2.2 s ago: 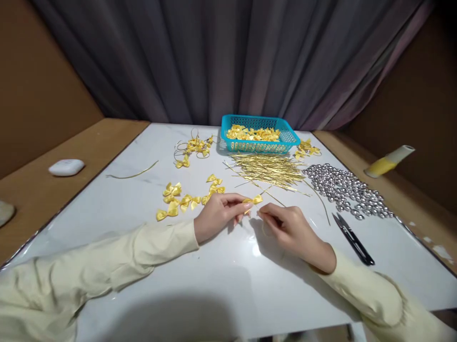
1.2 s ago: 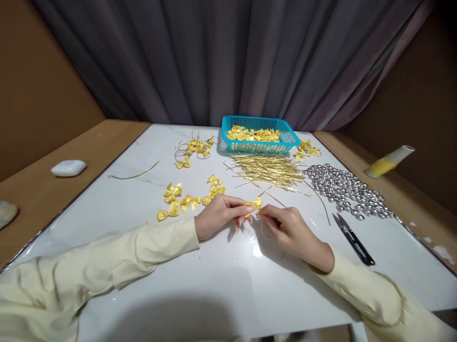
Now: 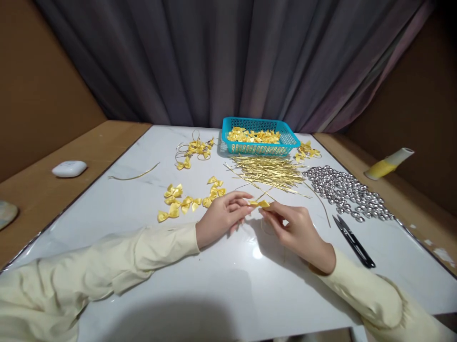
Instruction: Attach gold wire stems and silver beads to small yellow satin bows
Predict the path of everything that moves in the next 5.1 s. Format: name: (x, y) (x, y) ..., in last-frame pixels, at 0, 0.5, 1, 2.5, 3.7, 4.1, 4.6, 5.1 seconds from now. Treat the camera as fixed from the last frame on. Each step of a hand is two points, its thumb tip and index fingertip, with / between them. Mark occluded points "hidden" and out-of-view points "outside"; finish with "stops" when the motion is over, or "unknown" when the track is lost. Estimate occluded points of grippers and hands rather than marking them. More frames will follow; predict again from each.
left hand: (255, 207)/(253, 201) (255, 209)/(259, 212) (257, 214)/(264, 218) (252, 210)/(256, 213) (251, 209)/(255, 212) stops
right hand: (267, 213)/(265, 221) (264, 217)/(264, 227) (261, 219)/(265, 232) (261, 223)/(271, 235) (259, 222)/(266, 234) (257, 216)/(262, 231) (255, 217)/(257, 233) (257, 219)/(264, 232)

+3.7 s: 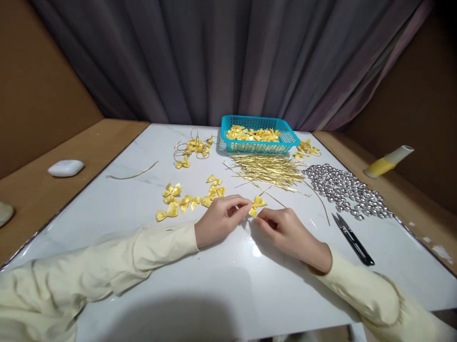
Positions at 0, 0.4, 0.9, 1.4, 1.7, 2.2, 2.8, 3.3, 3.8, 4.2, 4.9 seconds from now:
left hand: (251, 208)/(255, 211) (249, 205)/(254, 209) (248, 202)/(253, 206) (251, 207)/(254, 208) (240, 195)/(251, 191) (253, 207)/(255, 204) (253, 206)/(256, 209) (254, 204)/(254, 209) (253, 205)/(254, 210) (253, 205)/(252, 213) (254, 207)/(253, 216)
right hand: (259, 221)/(266, 233) (257, 215)/(262, 230) (255, 216)/(257, 232) (257, 218)/(263, 231) (256, 215)/(262, 229) (257, 217)/(263, 228) (268, 214)/(262, 218) (269, 212)/(266, 217) (270, 213)/(265, 219) stops

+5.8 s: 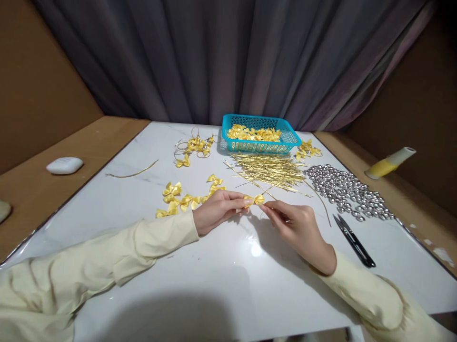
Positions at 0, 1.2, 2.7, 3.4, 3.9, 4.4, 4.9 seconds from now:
left hand: (254, 203)/(255, 209) (255, 207)/(258, 213) (253, 200)/(250, 211) (249, 193)/(249, 197) (255, 191)/(251, 209) (255, 200)/(255, 209) (253, 199)/(257, 201)
right hand: (267, 211)/(263, 214) (266, 214)/(268, 224) (269, 216)/(266, 223) (272, 212)/(268, 222) (272, 218)/(262, 208) (267, 215)/(264, 223) (260, 212)/(264, 226)

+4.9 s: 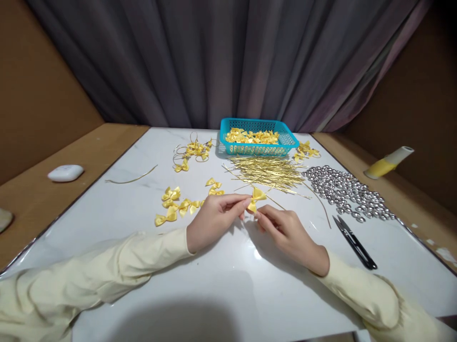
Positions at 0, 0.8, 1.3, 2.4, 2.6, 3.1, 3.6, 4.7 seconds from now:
left hand: (251, 203)/(255, 205) (249, 205)/(252, 211) (249, 208)/(254, 219) (251, 207)/(253, 221) (249, 208)/(251, 222) (251, 203)/(253, 216) (253, 200)/(253, 213) (250, 207)/(246, 210)
right hand: (259, 216)/(263, 230) (261, 221)/(265, 235) (257, 220)/(264, 240) (259, 221)/(268, 240) (259, 221)/(269, 240) (260, 221)/(269, 239) (262, 223)/(270, 238) (268, 206)/(265, 216)

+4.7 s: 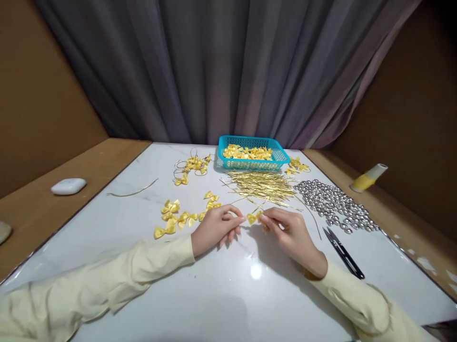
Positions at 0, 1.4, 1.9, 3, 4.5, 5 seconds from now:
small yellow satin bow: (255, 217) (252, 232) (255, 228) (252, 220) (250, 215) (248, 212)
thin gold wire stem: (247, 223) (255, 213) (258, 210) (267, 210) (264, 205) (262, 205)
left hand: (247, 218)/(244, 222) (254, 228)/(250, 228) (253, 226)/(255, 231) (251, 219)/(251, 230) (247, 215)/(245, 223) (247, 213)/(247, 218)
right hand: (264, 217)/(261, 227) (263, 220)/(261, 233) (264, 215)/(263, 228) (282, 213)/(276, 219) (275, 211)/(276, 203) (279, 203)/(271, 204)

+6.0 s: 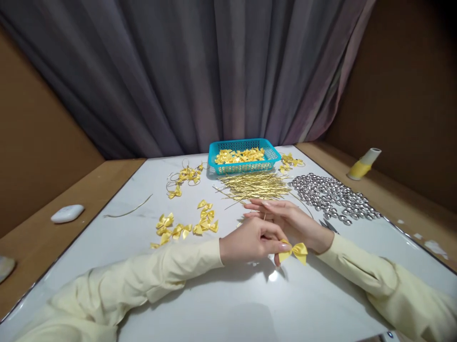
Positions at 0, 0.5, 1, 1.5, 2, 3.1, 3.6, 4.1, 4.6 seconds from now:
small yellow satin bow: (292, 253) (285, 252) (283, 249) (269, 230) (246, 217) (249, 220) stops
thin gold wire stem: (265, 219) (264, 218) (264, 218) (263, 217) (259, 215) (259, 224) (261, 227) (260, 226) (257, 225)
left hand: (291, 248)/(290, 255) (285, 248)/(281, 257) (282, 246)/(281, 254) (269, 226)/(269, 239) (245, 215)/(246, 229) (249, 219)/(244, 233) (250, 219)/(248, 230) (251, 217)/(250, 228) (246, 218)/(248, 230)
right hand: (265, 203)/(252, 202) (269, 206)/(259, 187) (270, 204)/(260, 198) (281, 191)/(277, 193) (269, 228)/(271, 239) (271, 233)/(270, 243) (274, 238)/(269, 246) (271, 237)/(268, 247) (265, 235)/(264, 249)

